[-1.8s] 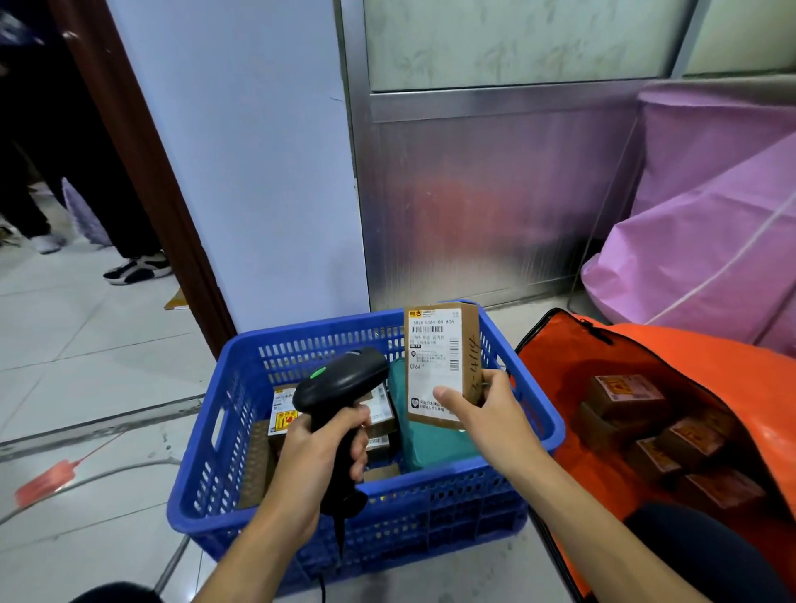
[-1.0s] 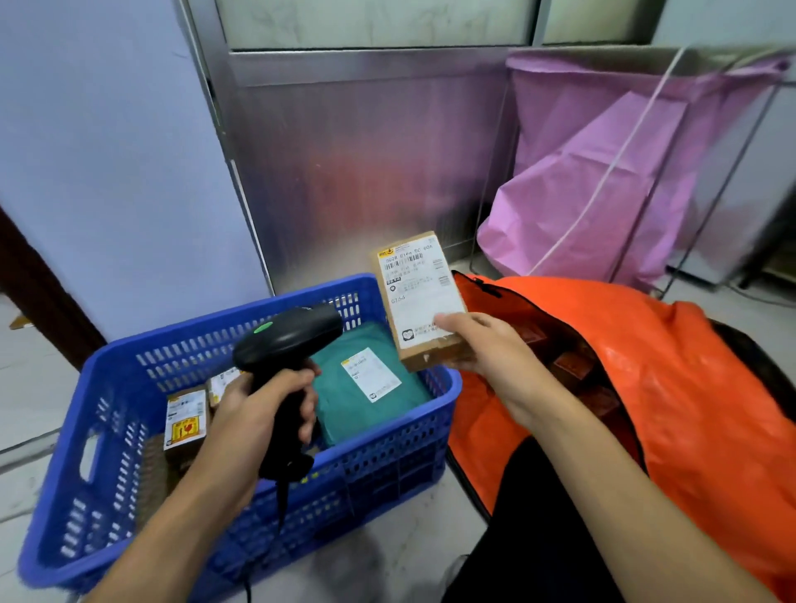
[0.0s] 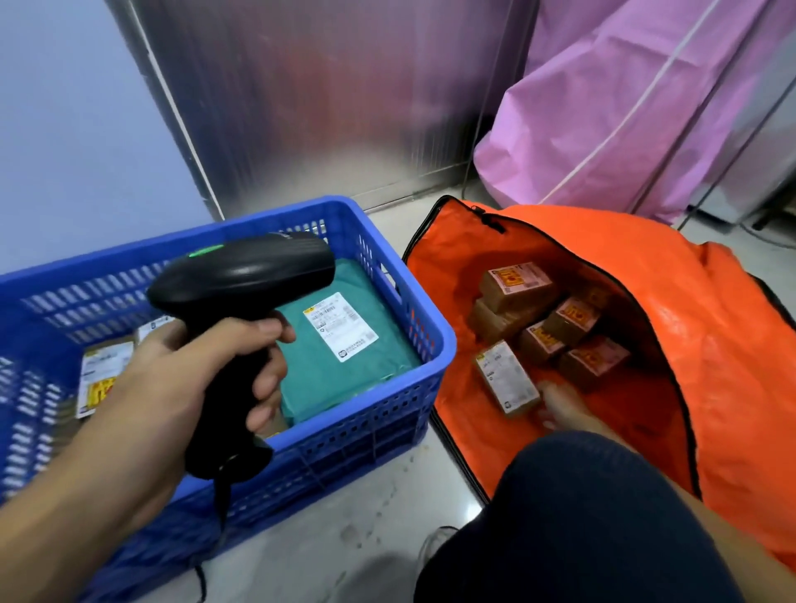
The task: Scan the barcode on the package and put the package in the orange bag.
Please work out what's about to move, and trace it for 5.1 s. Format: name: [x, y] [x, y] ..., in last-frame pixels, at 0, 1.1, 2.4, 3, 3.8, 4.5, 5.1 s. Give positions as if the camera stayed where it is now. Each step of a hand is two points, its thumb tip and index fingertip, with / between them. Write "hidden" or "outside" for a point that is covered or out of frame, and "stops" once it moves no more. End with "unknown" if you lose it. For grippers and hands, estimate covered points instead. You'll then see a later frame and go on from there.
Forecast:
black handheld barcode scanner: [239, 317] outside outside outside outside [16, 297] outside
larger cardboard box with fragile stickers: [241, 438] [241, 438] [242, 446] [190, 412] [159, 322] [81, 366] [20, 305]
left hand: [279, 338]/[291, 341] outside outside/[3, 307] outside outside [84, 298]/[76, 281] [11, 276]/[47, 301]
right hand: [538, 376]/[538, 381] [222, 320]/[249, 319] [241, 436]/[258, 422] [209, 426]/[212, 375] [230, 238]/[235, 261] [215, 237]/[168, 270] [57, 289]/[147, 263]

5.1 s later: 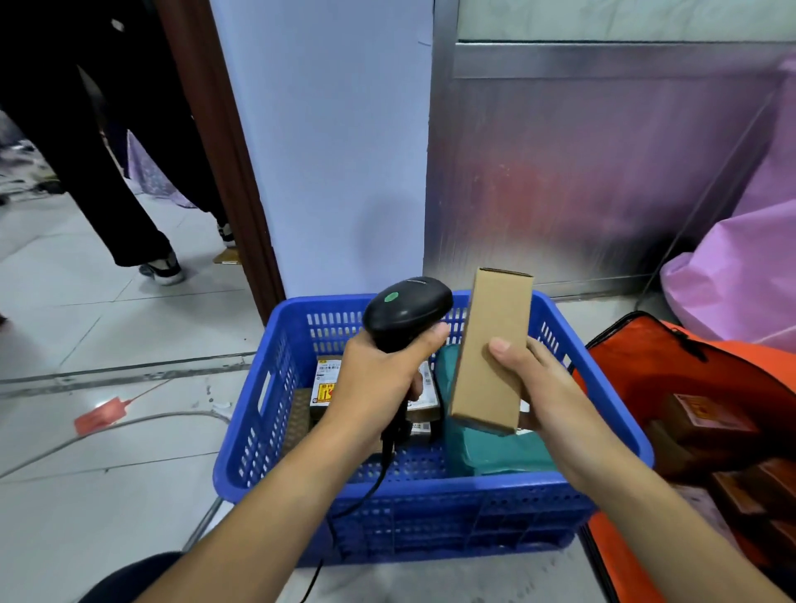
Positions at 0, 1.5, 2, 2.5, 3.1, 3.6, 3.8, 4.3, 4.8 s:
black handheld barcode scanner: [403, 329] [400, 324] [405, 328] [414, 340] [414, 345] [397, 339] stops
larger cardboard box with fragile stickers: [493, 351] [577, 334] [575, 338] [578, 341] [586, 342] [603, 336] [605, 337] [598, 339] [596, 340]
left hand: [441, 325]/[434, 339] [436, 335]/[435, 351] [439, 341]/[421, 366] [450, 362]/[425, 383] [449, 366]/[428, 389] [434, 359]/[409, 384] stops
right hand: [480, 342]/[484, 330] [527, 350]/[538, 334] [525, 354]/[559, 341] [527, 355]/[567, 345] [538, 355]/[588, 352] [551, 342]/[607, 347] stops

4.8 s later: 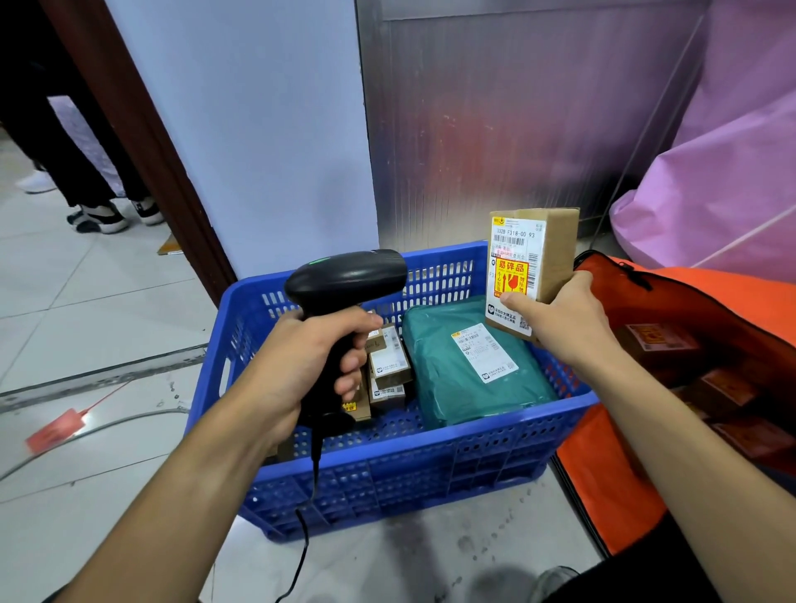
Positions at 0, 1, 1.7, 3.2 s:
black handheld barcode scanner: [341, 305] [338, 303] [340, 305] [518, 260]
larger cardboard box with fragile stickers: [530, 272] [529, 275] [528, 275] [575, 297]
left hand: [384, 321]/[357, 345] [381, 318]/[356, 344] [383, 317]/[359, 341] [551, 274]/[547, 284]
right hand: [502, 294]/[554, 285] [498, 295]/[551, 288] [501, 296]/[552, 288] [586, 314]/[591, 301]

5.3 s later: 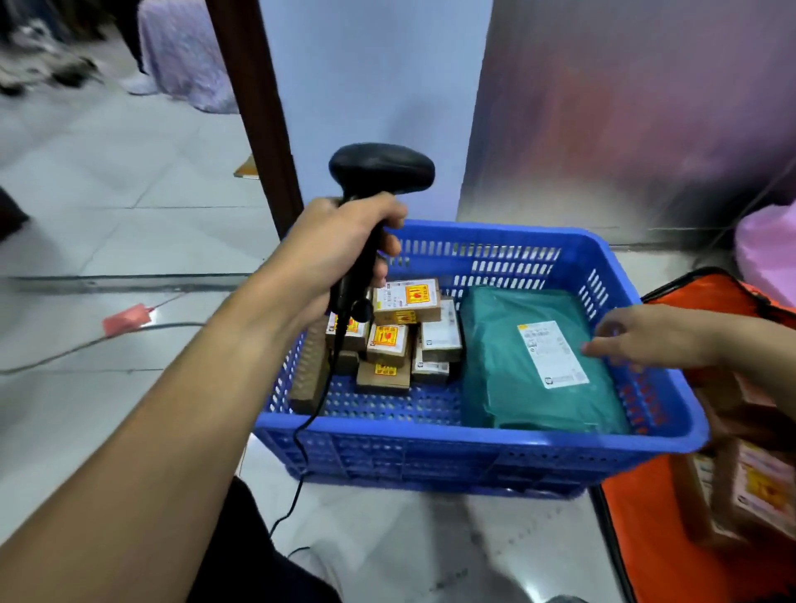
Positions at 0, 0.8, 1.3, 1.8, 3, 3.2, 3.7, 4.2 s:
black handheld barcode scanner: [373, 199] [329, 217] [375, 216] [390, 209] [440, 251] [444, 278] [431, 269] [442, 273]
cardboard box with fragile stickers on top and side: [405, 301] [405, 296] [409, 297] [417, 294] [580, 251] [607, 227] [597, 231] [591, 224]
left hand: [403, 209]/[401, 225] [355, 223]/[353, 233] [399, 226]/[393, 240] [411, 226]/[405, 240] [481, 267]/[475, 291] [483, 293]/[484, 309] [469, 280]/[466, 297] [486, 289]/[478, 296]
right hand: [575, 352]/[605, 363] [433, 301]/[443, 311] [420, 291]/[429, 296] [405, 289]/[419, 303] [607, 249]/[609, 249] [624, 222]/[630, 227] [602, 255]/[634, 225] [628, 248]/[613, 229]

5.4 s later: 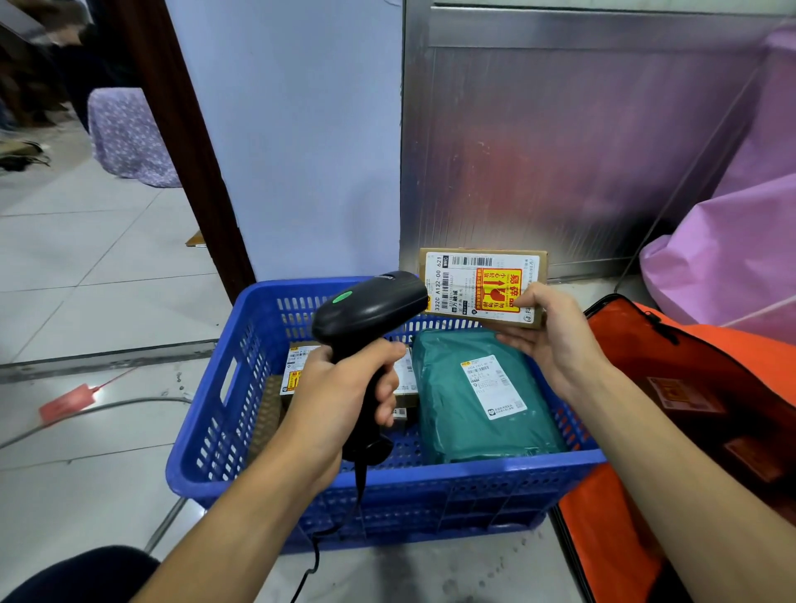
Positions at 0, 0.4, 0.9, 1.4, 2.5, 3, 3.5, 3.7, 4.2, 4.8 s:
black handheld barcode scanner: [366, 336] [368, 336] [370, 333] [361, 341] [423, 326] [347, 298] [523, 343] [554, 338] [600, 395] [439, 300]
cardboard box with fragile stickers on top and side: [483, 287] [485, 287] [480, 286] [555, 286] [672, 386] [690, 441] [701, 476] [709, 472] [713, 468] [699, 472]
left hand: [403, 346]/[387, 371] [405, 349]/[389, 373] [407, 347]/[392, 372] [400, 350]/[383, 376] [436, 348]/[427, 365] [344, 233]/[349, 256] [574, 356]/[537, 376] [590, 348]/[576, 363] [625, 405]/[615, 420] [467, 310]/[461, 321]
right hand: [517, 303]/[500, 283] [516, 303]/[501, 283] [517, 274]/[494, 281] [573, 294]/[555, 313] [695, 443]/[724, 411] unknown

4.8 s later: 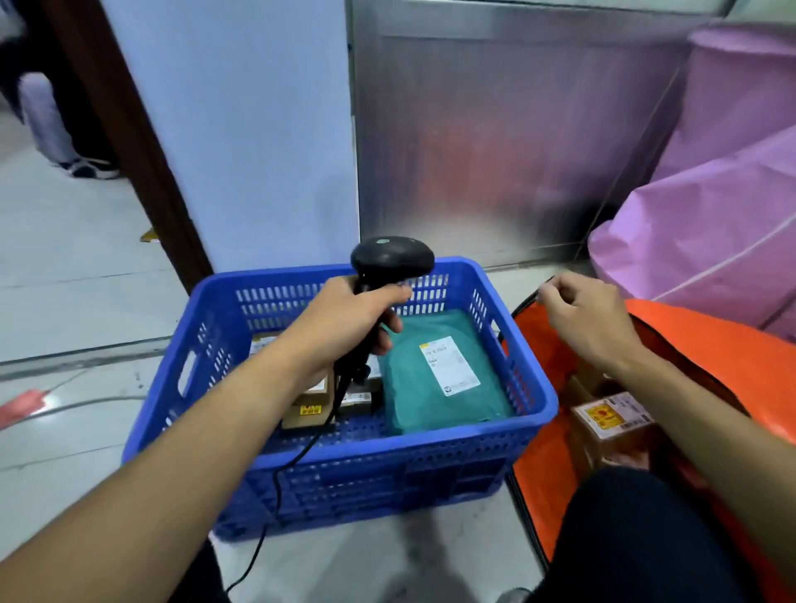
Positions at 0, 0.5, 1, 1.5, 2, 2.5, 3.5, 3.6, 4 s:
black handheld barcode scanner: [383, 280] [182, 290] [178, 308] [202, 285] [185, 278] [212, 275] [324, 308] [324, 307] [323, 302]
small cardboard box with fragile sticker: [262, 346] [262, 346] [262, 346] [279, 338] [299, 330] [321, 320] [458, 276] stops
left hand: [408, 288]/[404, 299] [213, 300]/[214, 312] [201, 315]/[206, 323] [225, 293]/[227, 306] [211, 287]/[213, 298] [233, 285]/[234, 293] [358, 314]/[346, 347] stops
right hand: [547, 291]/[546, 311] [335, 278]/[348, 300] [266, 367]/[276, 381] [270, 368]/[280, 376] [263, 360]/[278, 374] [327, 336]/[331, 340] [446, 319]/[445, 293] stops

